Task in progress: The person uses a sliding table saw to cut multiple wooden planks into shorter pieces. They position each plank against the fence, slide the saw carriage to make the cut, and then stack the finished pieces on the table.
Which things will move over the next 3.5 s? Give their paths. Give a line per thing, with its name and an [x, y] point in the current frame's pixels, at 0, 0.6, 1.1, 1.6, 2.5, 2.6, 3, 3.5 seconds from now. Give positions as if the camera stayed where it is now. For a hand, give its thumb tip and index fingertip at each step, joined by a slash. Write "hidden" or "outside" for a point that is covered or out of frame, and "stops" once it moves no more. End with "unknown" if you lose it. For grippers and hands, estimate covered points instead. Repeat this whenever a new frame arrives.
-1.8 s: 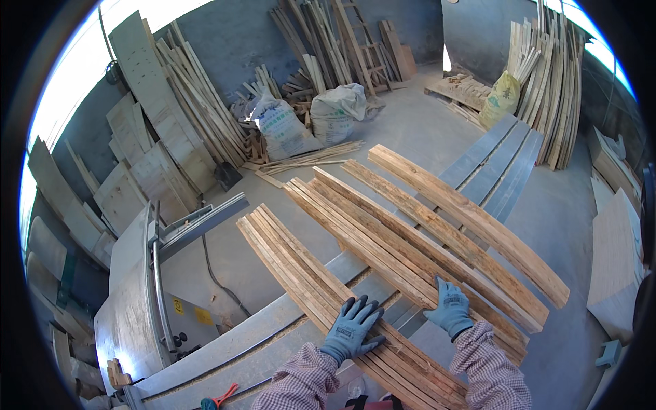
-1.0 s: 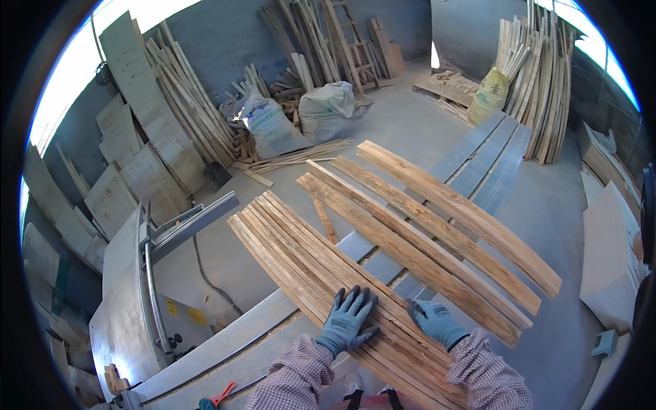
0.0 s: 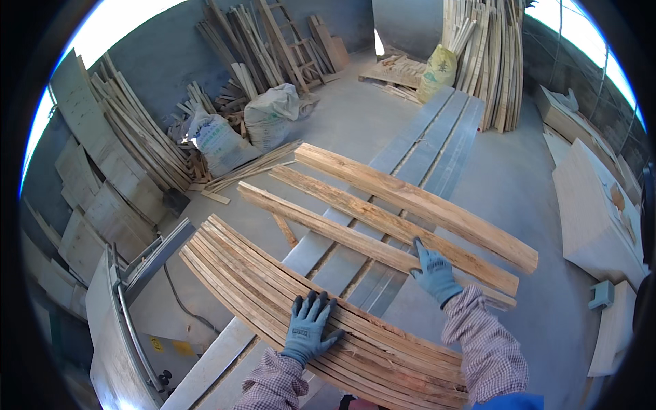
brown wooden plank: [367, 248] [368, 245] [360, 246] [336, 261] hidden hidden hidden hidden
pale narrow wooden plank: [371, 243] [372, 234] [363, 240] [339, 256] hidden hidden hidden hidden
rough wooden plank: [396, 225] [395, 222] [367, 236] [343, 253] [319, 265] [319, 265] hidden hidden
smooth long wooden plank: [420, 199] [420, 199] [420, 199] [420, 199] [419, 198] [409, 202] [366, 287] [370, 288]
left hand: [342, 332]/[333, 298] [342, 333]/[333, 299] [342, 333]/[333, 299] [355, 316]/[344, 283] [365, 302]/[358, 274] [364, 303]/[357, 274] [366, 300]/[356, 266] [366, 299]/[355, 267]
right hand: [411, 275]/[415, 244] [413, 271]/[427, 227] [403, 288]/[413, 256] [394, 310]/[403, 281] [467, 243]/[477, 219] [462, 252]/[473, 227] [410, 307]/[405, 296] [412, 310]/[412, 302]

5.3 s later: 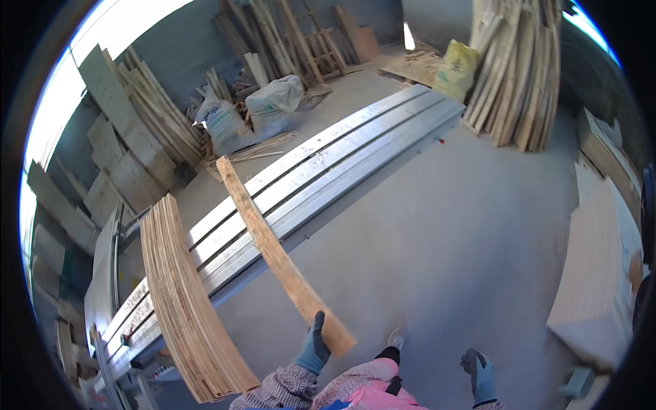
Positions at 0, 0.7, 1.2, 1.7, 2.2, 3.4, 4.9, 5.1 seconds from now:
long mottled wooden plank: [273, 252] [249, 207] stops
bark-speckled wooden plank: [252, 199] [252, 199] [252, 199] [252, 199] [252, 199] [252, 199] [206, 173] [219, 196]
left hand: [318, 313]/[328, 313] [461, 192]/[439, 170] [459, 121]/[441, 118] [431, 101]/[420, 104] [384, 86]/[376, 91] [270, 146]/[270, 156] [217, 132]/[217, 138] [212, 135]/[212, 144]
right hand: [474, 349]/[470, 350] [542, 269]/[539, 273] [521, 142]/[519, 145] [471, 99]/[472, 101] [383, 78]/[380, 79] [271, 144]/[265, 147] [231, 102]/[223, 109] [225, 118]/[219, 125]

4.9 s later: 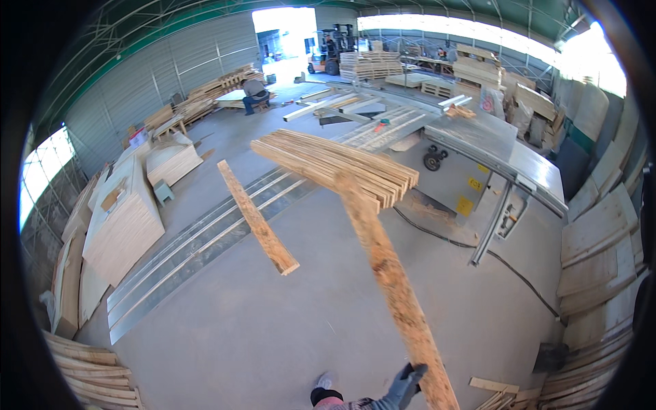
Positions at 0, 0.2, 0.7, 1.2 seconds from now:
long mottled wooden plank: [254, 219] [254, 219] [254, 219] [271, 201]
bark-speckled wooden plank: [395, 287] [343, 258] [264, 227] [285, 218]
left hand: [426, 372]/[426, 367] [370, 314]/[375, 308] [261, 251]/[263, 258] [297, 229]/[323, 230]
right hand: outside outside/[449, 403] [294, 271]/[306, 269] [336, 257]/[350, 231]

